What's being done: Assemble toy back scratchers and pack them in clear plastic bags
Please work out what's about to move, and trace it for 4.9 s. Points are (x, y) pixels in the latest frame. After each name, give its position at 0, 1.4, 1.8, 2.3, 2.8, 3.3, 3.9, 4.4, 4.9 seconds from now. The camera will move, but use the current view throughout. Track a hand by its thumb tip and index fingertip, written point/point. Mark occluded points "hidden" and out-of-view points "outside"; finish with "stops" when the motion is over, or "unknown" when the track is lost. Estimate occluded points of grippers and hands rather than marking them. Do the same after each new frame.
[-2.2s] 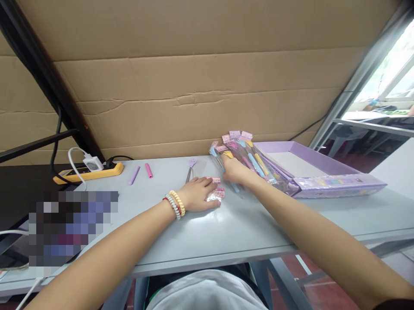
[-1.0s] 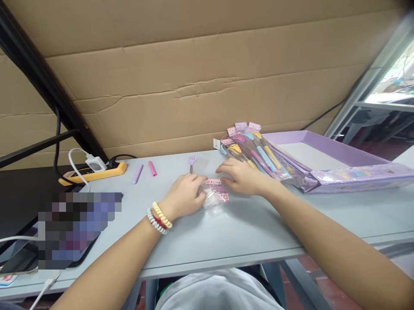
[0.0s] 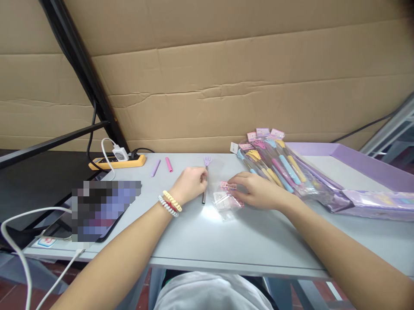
metal back scratcher with purple claw: (206, 179) (232, 159) (234, 176) (229, 170) (239, 163) (243, 160) (242, 162) (239, 160) (238, 165)
purple handle sleeve: (156, 168) (156, 168) (156, 168) (156, 168) (159, 163) (194, 165) (195, 168) (195, 166) (179, 160)
left hand: (200, 180)/(208, 181) (204, 170)/(207, 171) (215, 179)/(207, 185) (196, 161)/(193, 160) (156, 169)/(154, 168) (188, 165)/(191, 166) (188, 169)/(196, 168) (200, 167)/(196, 173) (183, 162)/(177, 165)
right hand: (233, 191)/(227, 189) (267, 146)/(271, 145) (255, 156)/(251, 167) (247, 162)/(248, 162) (259, 152)/(257, 153) (269, 146)/(264, 151) (266, 146)/(263, 152) (263, 148)/(261, 152) (253, 155)/(255, 159)

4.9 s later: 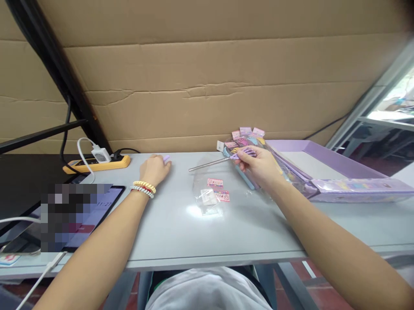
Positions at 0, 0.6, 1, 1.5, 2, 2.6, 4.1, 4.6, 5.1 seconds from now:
metal back scratcher with purple claw: (222, 161) (203, 181) (209, 182) (209, 182) (201, 182) (205, 179) (204, 181) (203, 180) (207, 163)
purple handle sleeve: (166, 159) (159, 156) (190, 171) (201, 175) (200, 150) (197, 146) (180, 170) (189, 178) (185, 169)
pink handle sleeve: (159, 158) (163, 154) (206, 167) (212, 176) (206, 152) (204, 149) hidden hidden (310, 173)
left hand: (170, 162)/(164, 165) (161, 161)/(158, 162) (188, 170)/(190, 174) (198, 173)/(197, 179) (197, 159)/(200, 155) (193, 152)/(194, 152) (181, 171)/(177, 178) (187, 184)/(185, 186) (176, 175)/(182, 177)
right hand: (236, 152)/(238, 156) (220, 175)/(222, 175) (221, 173)/(220, 157) (229, 169)/(221, 170) (221, 177)/(215, 175) (223, 177)/(217, 173) (295, 164)/(299, 169) (211, 181)/(210, 181) (228, 164)/(228, 159)

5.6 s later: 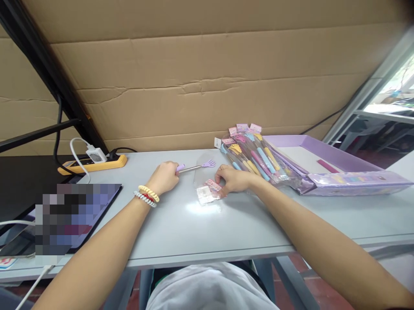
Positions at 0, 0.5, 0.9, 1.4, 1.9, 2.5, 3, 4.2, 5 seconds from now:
metal back scratcher with purple claw: (196, 167) (197, 168) (198, 168) (198, 168) (199, 169) (199, 170) (203, 155) (226, 163) (226, 164)
purple handle sleeve: (180, 168) (181, 170) (182, 172) (183, 173) (183, 174) (183, 175) (181, 166) (187, 174) (189, 173)
pink paper tags: (214, 188) (212, 183) (215, 186) (215, 183) (288, 131) hidden hidden hidden hidden
left hand: (174, 174)/(176, 177) (175, 176)/(177, 179) (176, 178)/(178, 181) (177, 178)/(179, 182) (177, 179)/(178, 182) (175, 180)/(178, 183) (178, 172)/(182, 176) (196, 174)/(194, 178) (193, 174)/(190, 177)
right hand: (220, 199)/(217, 185) (211, 192)/(210, 180) (221, 197)/(216, 183) (218, 191)/(219, 184) (281, 137)/(289, 141) (256, 138)/(256, 135) (210, 172)/(211, 177) (234, 156)/(226, 159) (229, 157)/(222, 161)

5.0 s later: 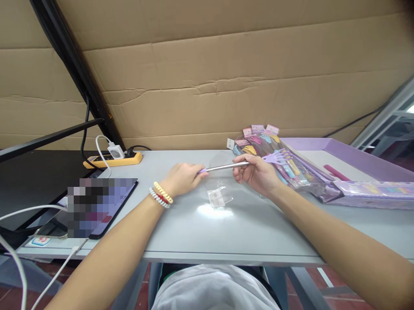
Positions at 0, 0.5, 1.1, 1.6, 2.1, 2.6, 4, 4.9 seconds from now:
metal back scratcher with purple claw: (241, 164) (225, 161) (219, 171) (220, 176) (217, 173) (220, 179) (228, 170) (238, 163)
purple handle sleeve: (201, 171) (188, 166) (190, 172) (198, 175) (190, 169) (196, 176) (205, 173) (216, 175)
left hand: (206, 172)/(202, 175) (194, 167)/(187, 173) (188, 174)/(186, 181) (196, 177)/(193, 184) (184, 171)/(182, 175) (187, 178)/(186, 184) (207, 177)/(203, 181) (219, 182)/(216, 180)
right hand: (244, 157)/(236, 162) (242, 157)/(241, 159) (230, 171)/(229, 174) (226, 176)/(223, 179) (231, 177)/(222, 181) (228, 180)/(222, 183) (235, 168)/(233, 170) (241, 164)/(236, 162)

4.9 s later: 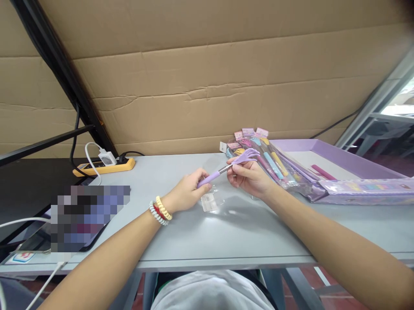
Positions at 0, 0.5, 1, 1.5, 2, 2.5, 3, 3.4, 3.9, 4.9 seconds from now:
metal back scratcher with purple claw: (229, 166) (244, 156) (238, 162) (242, 161) (246, 159) (247, 159) (229, 179) (232, 172) (235, 169) (226, 176)
purple handle sleeve: (208, 179) (241, 183) (249, 187) (251, 185) (253, 184) (250, 187) (249, 202) (250, 199) (248, 198) (247, 206)
clear plastic bag: (212, 185) (213, 180) (213, 174) (199, 148) (194, 156) (199, 152) (188, 165) (192, 170) (198, 167) (182, 169)
left hand: (211, 185)/(209, 184) (217, 195)/(211, 181) (208, 187)/(208, 190) (171, 144)/(167, 152) (166, 146)/(164, 153) (181, 158)/(169, 158) (206, 165)/(206, 157) (201, 163)/(201, 172) (209, 172)/(206, 179) (212, 182)/(208, 190)
right hand: (232, 167)/(227, 165) (237, 152)/(239, 164) (232, 157)/(234, 168) unknown

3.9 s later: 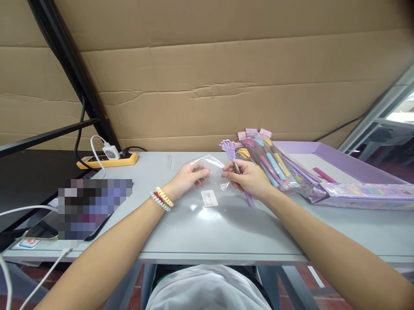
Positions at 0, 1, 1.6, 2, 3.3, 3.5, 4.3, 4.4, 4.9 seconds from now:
metal back scratcher with purple claw: (237, 168) (228, 175) (237, 167) (230, 165) (221, 174) (212, 171) (205, 166) (204, 166) (193, 161)
purple handle sleeve: (249, 197) (248, 204) (243, 200) (254, 201) (227, 183) (223, 181) (221, 174) (221, 176) (214, 176)
clear plastic bag: (201, 164) (185, 166) (193, 160) (200, 160) (194, 157) (183, 153) (179, 151) stops
left hand: (212, 170)/(208, 176) (214, 180)/(209, 188) (214, 174)/(208, 189) (205, 160)/(205, 168) (211, 164)/(209, 172) (201, 157)/(199, 164) (200, 157)/(200, 157) (197, 154)/(194, 158) (187, 149)/(186, 153)
right hand: (222, 174)/(225, 172) (217, 178)/(217, 180) (224, 166)/(224, 168) (224, 166)/(224, 175) (220, 181)/(224, 185) (222, 186)/(232, 190) (220, 178)/(230, 187) (220, 181)/(228, 186) (224, 190)/(219, 179)

